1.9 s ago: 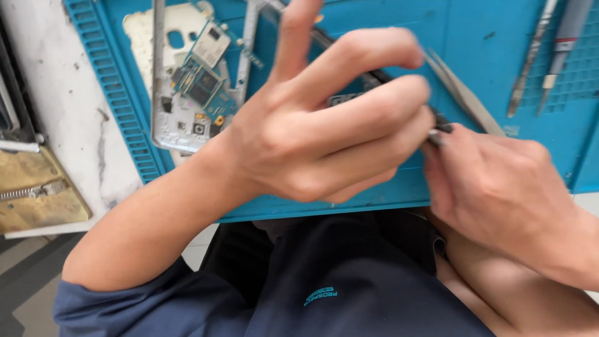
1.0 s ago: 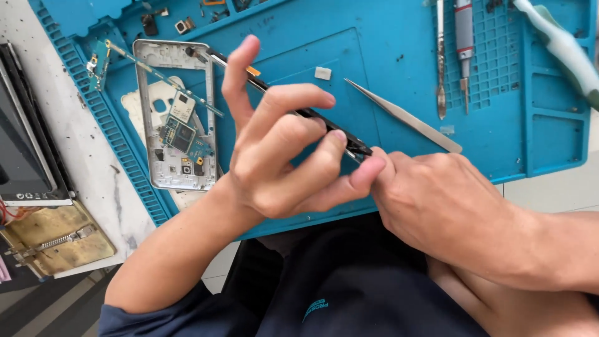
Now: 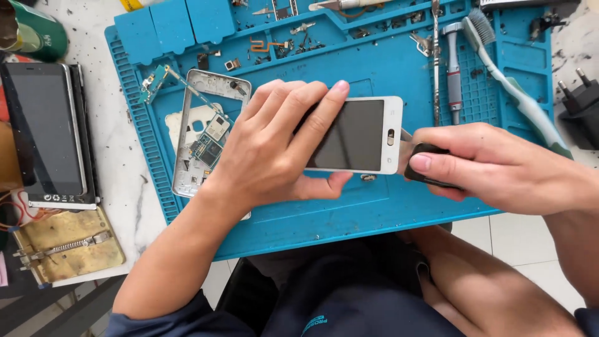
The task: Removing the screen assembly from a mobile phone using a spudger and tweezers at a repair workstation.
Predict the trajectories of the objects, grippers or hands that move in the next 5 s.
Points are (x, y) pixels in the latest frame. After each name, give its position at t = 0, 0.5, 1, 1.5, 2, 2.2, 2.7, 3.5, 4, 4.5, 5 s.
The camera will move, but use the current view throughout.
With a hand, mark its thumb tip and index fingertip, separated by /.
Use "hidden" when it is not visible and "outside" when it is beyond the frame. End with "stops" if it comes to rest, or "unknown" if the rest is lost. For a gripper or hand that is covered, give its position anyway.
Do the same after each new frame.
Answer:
white phone screen assembly with black frame: (332, 134) (341, 134) (343, 114) (292, 111) (279, 133) (276, 133) (277, 128) (290, 144) (289, 126) (283, 108) (297, 140)
flat metal pry tool with black handle: (421, 159) (432, 177) (405, 165) (356, 133) (356, 152) (353, 150) (352, 144) (343, 148) (383, 136) (362, 92) (358, 94)
clear squeeze bottle with needle tip: hidden hidden outside outside outside outside outside outside outside outside (533, 107)
left hand: (355, 165)/(341, 87) (364, 171)/(354, 97) (354, 155)/(337, 77) (337, 145)/(234, 46) (291, 151)/(269, 104) (291, 156)/(262, 106) (301, 159)/(297, 121) (319, 171)/(306, 131) (342, 112)/(307, 89) (258, 85)/(250, 53) (281, 90)/(274, 53)
right hand: (414, 160)/(439, 190) (413, 161)/(415, 198) (396, 153)/(397, 187) (358, 152)/(385, 163) (355, 163)/(372, 168) (352, 161)/(367, 168) (349, 157)/(373, 164) (346, 168)/(368, 171) (401, 150)/(392, 84) outside (503, 145)/(546, 57)

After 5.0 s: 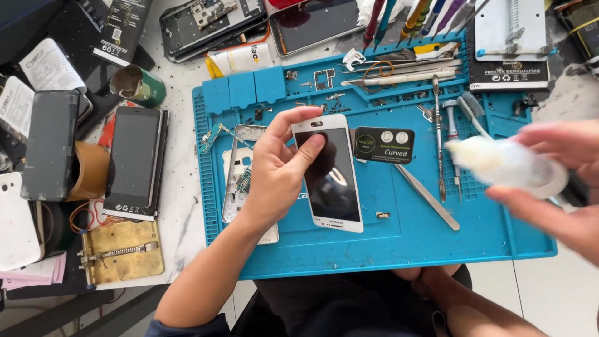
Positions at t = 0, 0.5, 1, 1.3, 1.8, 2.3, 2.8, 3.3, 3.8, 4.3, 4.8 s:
white phone screen assembly with black frame: (328, 174) (329, 169) (331, 168) (329, 168) (333, 162) (325, 174) (331, 185) (330, 182) (332, 188) (331, 180) (344, 184)
flat metal pry tool with black handle: (376, 145) (377, 137) (378, 138) (375, 136) (384, 164) (386, 197) (364, 205) (371, 212) (378, 219) (374, 204) (364, 202)
clear squeeze bottle with needle tip: (513, 166) (467, 183) (459, 184) (474, 184) outside (580, 97) stops
left hand: (321, 138)/(318, 114) (322, 137)/(318, 113) (323, 138)/(321, 114) (321, 137)/(317, 113) (318, 153)/(314, 136) (326, 179)/(332, 173) (367, 215)/(332, 182) (369, 206)/(340, 185) (368, 207)/(343, 189) (364, 195)/(342, 180) (367, 189)/(345, 181)
right hand: (494, 195)/(519, 130) (448, 200)/(460, 158) (440, 198)/(452, 159) (455, 201)/(469, 148) (593, 87)/outside (452, 230)/(446, 175) (379, 220)/(385, 228) (374, 219)/(377, 227) (388, 237)/(390, 236) (380, 222)/(386, 225) (364, 212)/(381, 223)

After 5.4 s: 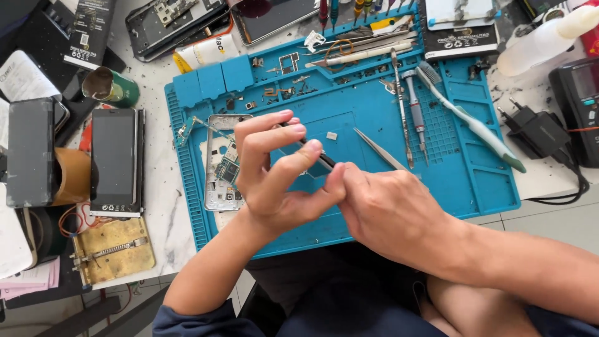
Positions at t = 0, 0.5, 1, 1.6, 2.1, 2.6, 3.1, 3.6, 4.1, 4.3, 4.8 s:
white phone screen assembly with black frame: (309, 154) (291, 148) (296, 145) (305, 146) (293, 143) (297, 147) (287, 140) (292, 148) stops
left hand: (339, 162)/(319, 152) (320, 152)/(300, 144) (326, 148)/(303, 139) (331, 151)/(308, 141) (322, 148)/(297, 140) (326, 152)/(303, 143) (318, 152)/(296, 139) (323, 158)/(300, 148) stops
right hand: (340, 185)/(348, 188) (333, 180)/(340, 184) (339, 181)/(346, 186) (341, 186)/(345, 190) (333, 183)/(337, 179) (341, 189)/(340, 192) (333, 185)/(336, 187) (339, 192)/(330, 173) (336, 187)/(333, 182) (338, 192)/(332, 173) (337, 194)/(326, 175)

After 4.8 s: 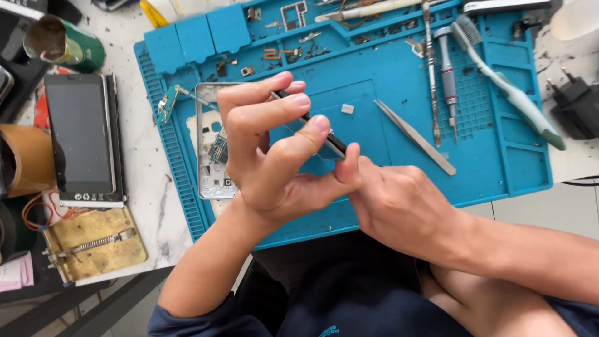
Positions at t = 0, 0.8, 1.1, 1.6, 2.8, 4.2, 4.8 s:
white phone screen assembly with black frame: (314, 129) (311, 121) (313, 122) (302, 125) (304, 123) (272, 140) (287, 141)
flat metal pry tool with black handle: hidden hidden hidden (345, 164) (341, 168) (415, 81) (415, 81)
left hand: (354, 145)/(327, 130) (353, 141)/(326, 124) (354, 140)/(327, 124) (350, 139)/(323, 122) (349, 146)/(327, 122) (220, 67)/(270, 55) (266, 85)/(269, 63)
right hand: (354, 181)/(342, 159) (351, 172)/(361, 178) (346, 170)/(348, 170) (363, 177)/(347, 173) (346, 180)/(345, 181) (395, 151)/(409, 72) (282, 177)/(273, 131)

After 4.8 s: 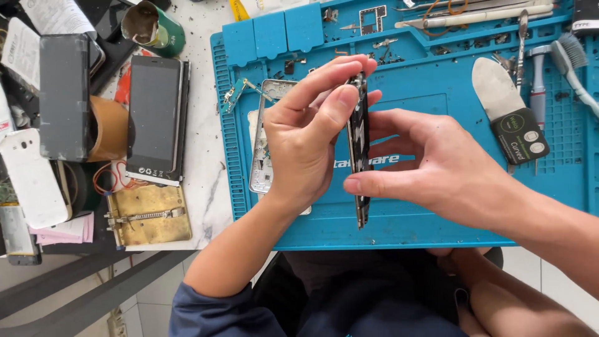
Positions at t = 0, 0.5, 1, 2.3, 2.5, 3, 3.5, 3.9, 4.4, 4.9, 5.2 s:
white phone screen assembly with black frame: (358, 150) (370, 141) (377, 139) (379, 139) (378, 138) (390, 124) (408, 129) (445, 163) (449, 184) stops
left hand: (351, 93)/(358, 71) (357, 95)/(358, 69) (356, 102)/(355, 74) (331, 106)/(339, 71) (330, 107)/(338, 72) (341, 115)/(361, 36) (369, 156)/(389, 51) (441, 231)/(430, 83) (432, 219)/(434, 124) (430, 226)/(431, 134) (430, 225)/(428, 131)
right hand: (347, 186)/(339, 137) (367, 177)/(358, 122) (377, 182)/(366, 124) (385, 189)/(390, 117) (385, 190)/(393, 117) (390, 186)/(407, 106) (406, 195)/(431, 102) (430, 206)/(438, 104) (412, 202)/(426, 99) (409, 202)/(426, 99) (408, 205)/(428, 100)

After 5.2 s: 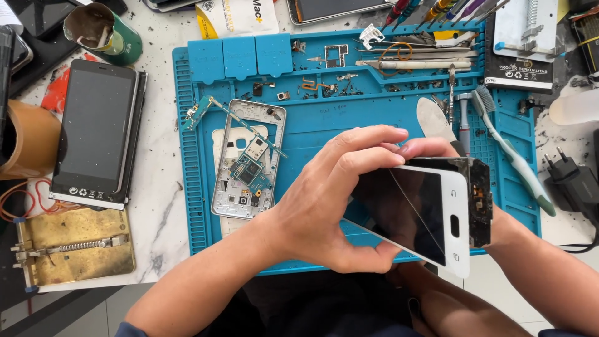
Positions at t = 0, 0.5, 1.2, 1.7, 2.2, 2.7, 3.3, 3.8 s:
white phone screen assembly with black frame: (412, 208) (407, 201) (398, 189) (407, 195) (405, 193) (399, 187) (351, 136) (352, 135)
left hand: (400, 243)/(400, 159) (401, 234)/(399, 151) (384, 230)/(414, 149) (405, 241)/(399, 145) (413, 234)/(398, 146) (410, 239)/(394, 143) (337, 126)/(358, 138) (334, 124)/(358, 139)
right hand: (377, 224)/(391, 130) (374, 223)/(391, 129) (388, 247)/(429, 157) (409, 244)/(405, 146) (414, 244)/(403, 147) (402, 243)/(391, 183) (407, 220)/(407, 211) (393, 211)/(392, 206)

